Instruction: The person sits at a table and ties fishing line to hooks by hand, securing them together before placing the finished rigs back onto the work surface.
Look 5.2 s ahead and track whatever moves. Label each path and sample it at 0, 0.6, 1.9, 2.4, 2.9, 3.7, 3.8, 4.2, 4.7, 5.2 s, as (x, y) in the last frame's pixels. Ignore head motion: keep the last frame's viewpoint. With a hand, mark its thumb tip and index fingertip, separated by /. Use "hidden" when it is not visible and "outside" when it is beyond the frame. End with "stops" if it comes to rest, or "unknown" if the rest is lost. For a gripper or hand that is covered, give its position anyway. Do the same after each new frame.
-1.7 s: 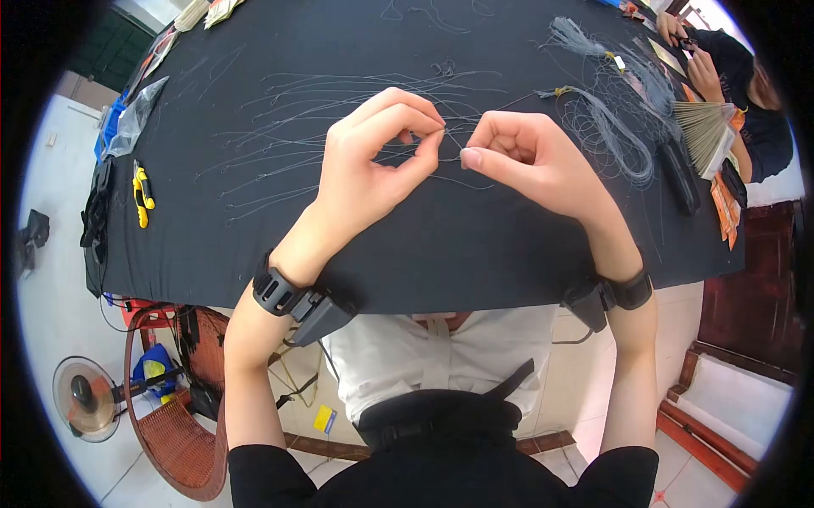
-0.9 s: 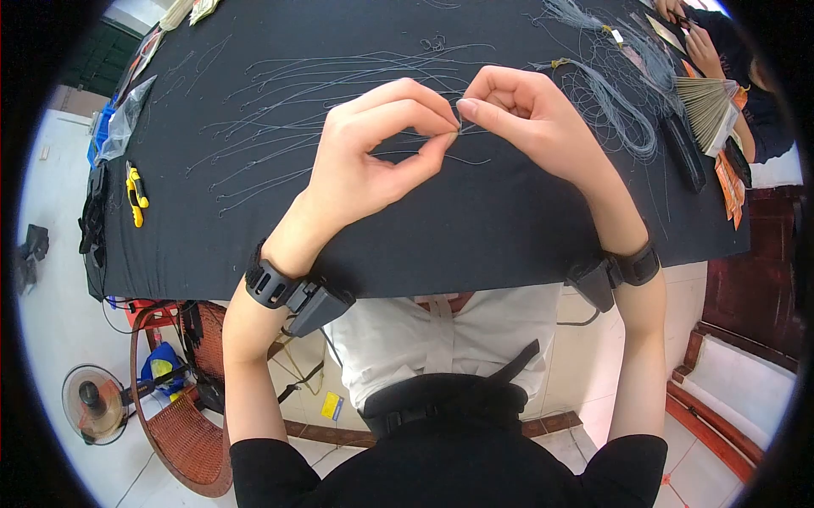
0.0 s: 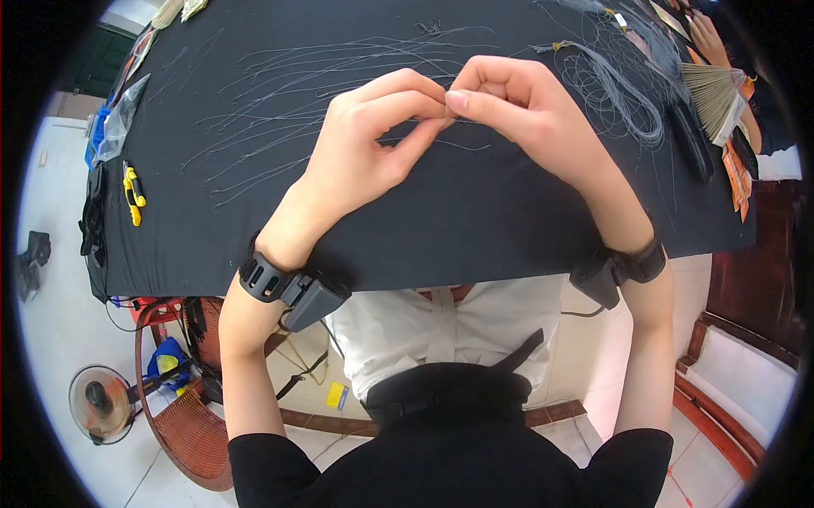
gray fishing line with hook: (453, 117) (461, 113) (457, 115) (459, 113) (430, 97) (457, 109) (443, 103) (436, 99) (464, 113) (443, 98)
left hand: (438, 119)/(443, 112) (444, 129)/(450, 120) (440, 119)/(445, 110) (443, 121)/(446, 111) (415, 87)/(415, 81) (442, 118)/(445, 108) (434, 105)/(434, 98) (424, 93)/(423, 86) (452, 124)/(455, 117) (429, 99)/(428, 92)
right hand: (454, 102)/(457, 117) (463, 82)/(462, 99) (458, 90)/(455, 106) (457, 84)/(455, 98) (437, 123)/(444, 133) (454, 88)/(454, 102) (444, 99)/(444, 111) (443, 118)/(442, 130) (467, 78)/(466, 95) (446, 101)/(447, 115)

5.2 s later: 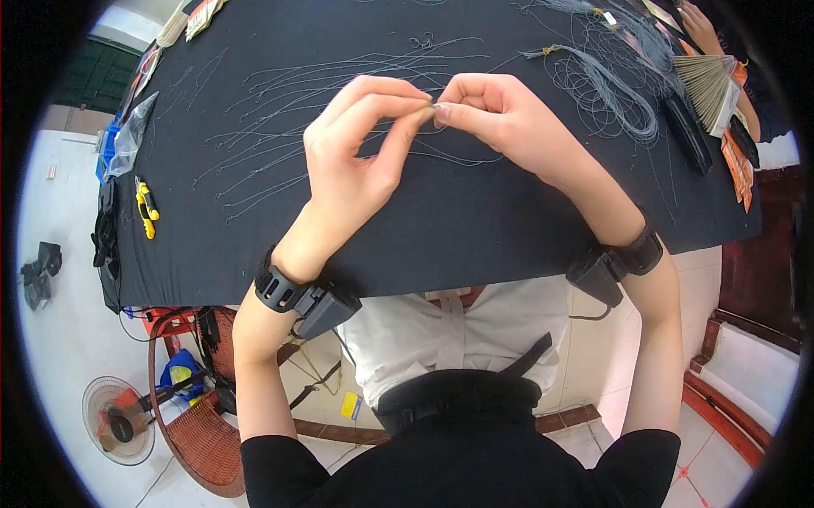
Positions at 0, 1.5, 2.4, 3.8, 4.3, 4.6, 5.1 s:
gray fishing line with hook: (434, 110) (444, 120) (444, 130) (413, 88) (423, 96) (427, 99) (435, 104)
left hand: (420, 113)/(418, 106) (429, 124)/(432, 115) (434, 128)/(438, 122) (385, 85)/(382, 84) (410, 104)/(411, 96) (412, 106)/(413, 98) (424, 106)/(418, 78)
right hand: (437, 113)/(440, 126) (438, 109)/(440, 124) (445, 107)/(443, 121) (446, 105)/(435, 116) (455, 82)/(432, 94) (441, 98)/(426, 109) (445, 92)/(432, 100)

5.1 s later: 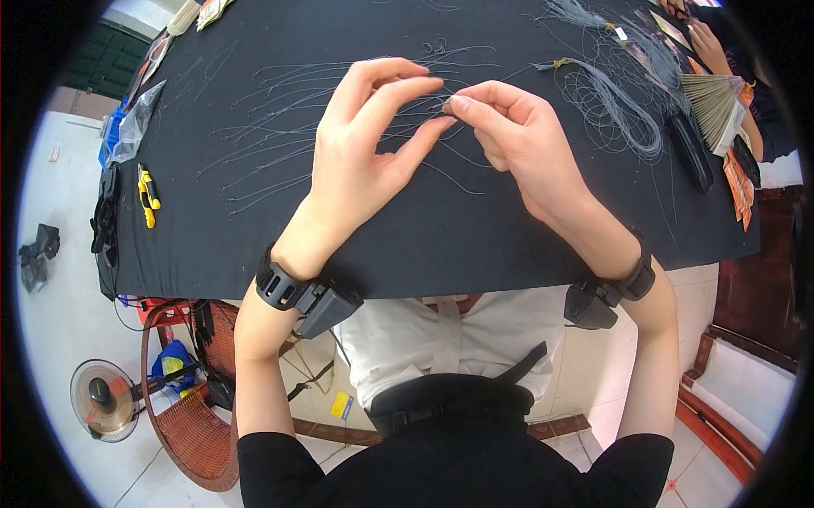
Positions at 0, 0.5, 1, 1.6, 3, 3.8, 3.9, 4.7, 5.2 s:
gray fishing line with hook: (449, 112) (447, 114) (447, 120) (453, 105) (504, 69) (519, 100) (520, 100) (512, 89) (426, 114)
left hand: (438, 113)/(435, 85) (435, 117)/(432, 109) (436, 123)/(435, 116) (429, 109)/(434, 107) (426, 114)/(431, 113) (438, 124)/(447, 122) (437, 123)/(447, 117) (417, 107)/(413, 90) (420, 110)/(418, 94)
right hand: (460, 100)/(446, 107) (456, 108)/(447, 117) (463, 112)/(455, 120) (478, 94)/(476, 103) (616, 23)/(610, 20) (672, 43)/(661, 38) (671, 42)/(661, 37) (670, 37)/(667, 39) (440, 122)/(442, 116)

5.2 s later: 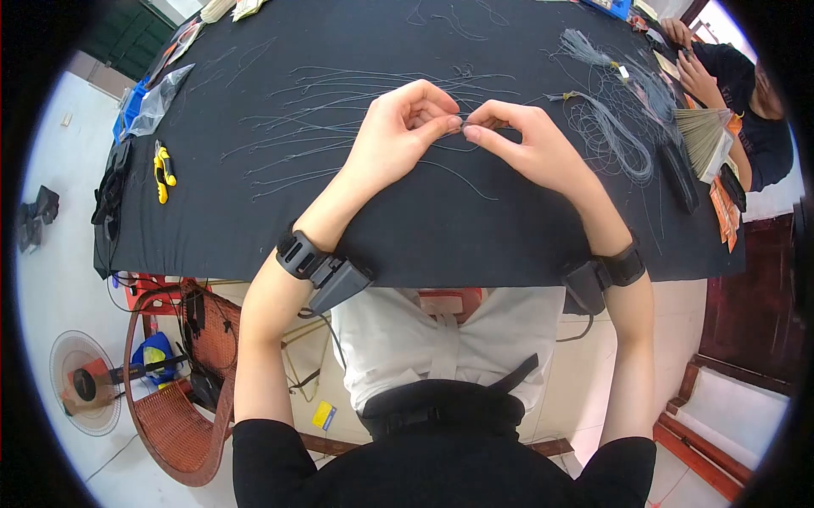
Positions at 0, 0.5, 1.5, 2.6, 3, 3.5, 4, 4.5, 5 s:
gray fishing line with hook: (463, 124) (468, 121) (411, 62) (421, 78) (391, 75) stops
looped bundle of gray fishing lines: (610, 130) (610, 130) (610, 130) (610, 130) (598, 121) (578, 97) (572, 108) (574, 110) (586, 93)
left hand: (455, 122)/(453, 109) (460, 120)/(456, 124) (312, 46)/(310, 50) (303, 45)/(291, 43) (518, 102)/(509, 93) (543, 92)/(533, 63) (530, 89)/(526, 85) (519, 88)/(515, 83) (523, 88)/(509, 64)
right hand: (472, 133)/(471, 130) (478, 120)/(479, 123) (516, 98)/(518, 104) (568, 80)/(570, 79) (588, 101)/(591, 97) (561, 77)/(558, 70) (556, 79)/(551, 76) (572, 69)/(570, 72) (575, 75)/(577, 85)

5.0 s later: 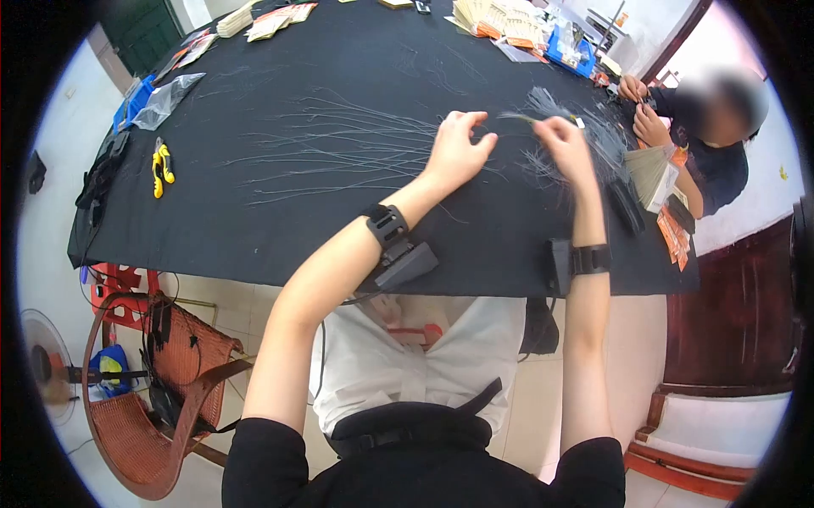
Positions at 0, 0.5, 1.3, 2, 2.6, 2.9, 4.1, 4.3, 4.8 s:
looped bundle of gray fishing lines: (544, 140) (527, 139) (566, 146) (573, 154) stops
gray fishing line strand: hidden (503, 116) (361, 74) (395, 181) (404, 199) (448, 197) (438, 187) (436, 164) (424, 140)
small dark fishing hook: hidden hidden hidden hidden hidden hidden (453, 117) (455, 101) (434, 138)
left hand: (493, 134)/(484, 115) (498, 110)/(509, 114) (335, 92)/(339, 84) (367, 182)/(361, 179) (396, 226)/(409, 170) (447, 191)/(449, 189) (438, 187)/(434, 186) (435, 162)/(433, 165) (424, 135)/(426, 138)
right hand: (535, 124)/(537, 133) (509, 119)/(515, 121) (571, 157)/(578, 150) (418, 176)/(423, 190) (425, 197)/(429, 205) (452, 196)/(456, 203) (453, 119)/(456, 117) (452, 102)/(456, 103) (442, 132)/(427, 135)

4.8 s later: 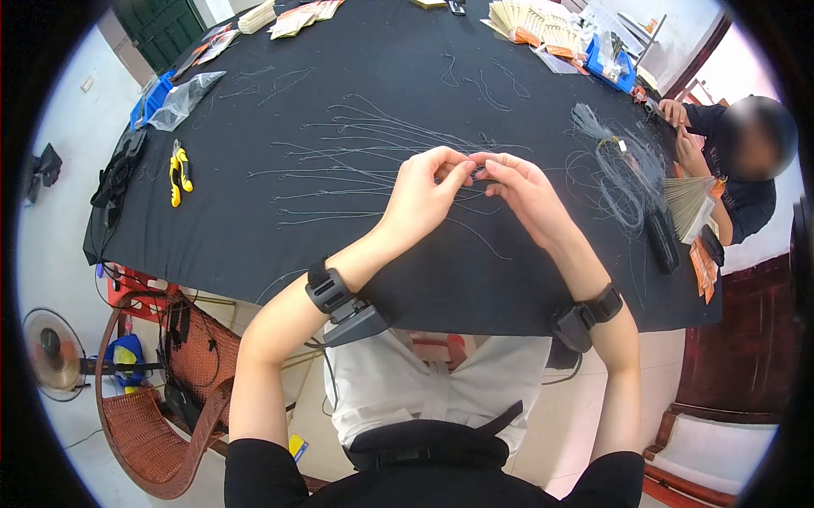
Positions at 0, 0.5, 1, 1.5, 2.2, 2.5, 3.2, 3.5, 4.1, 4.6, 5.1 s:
gray fishing line strand: (471, 169) (478, 178) (484, 185) (477, 170) (476, 194) (473, 194) (474, 184) stops
small dark fishing hook: (481, 168) (486, 174) (489, 176) (488, 174) (478, 194) (474, 191) (473, 182) stops
left hand: (471, 164)/(472, 165) (476, 174)/(476, 174) (483, 185)/(479, 178) (464, 167)/(461, 164) (471, 190)/(470, 189) (470, 190)/(464, 189) (471, 177)/(468, 182) (468, 174)/(468, 177) (470, 176)/(470, 178) (467, 177)/(465, 178) (473, 180)/(467, 181)
right hand: (491, 162)/(473, 162) (495, 171)/(485, 172) (495, 171)/(486, 171) (493, 174)/(492, 173) (481, 194)/(486, 178) (481, 192)/(482, 187) (485, 188)/(483, 191) (483, 193)/(482, 196) (485, 190)/(485, 189) (485, 206)/(485, 202) (481, 193)/(484, 190)

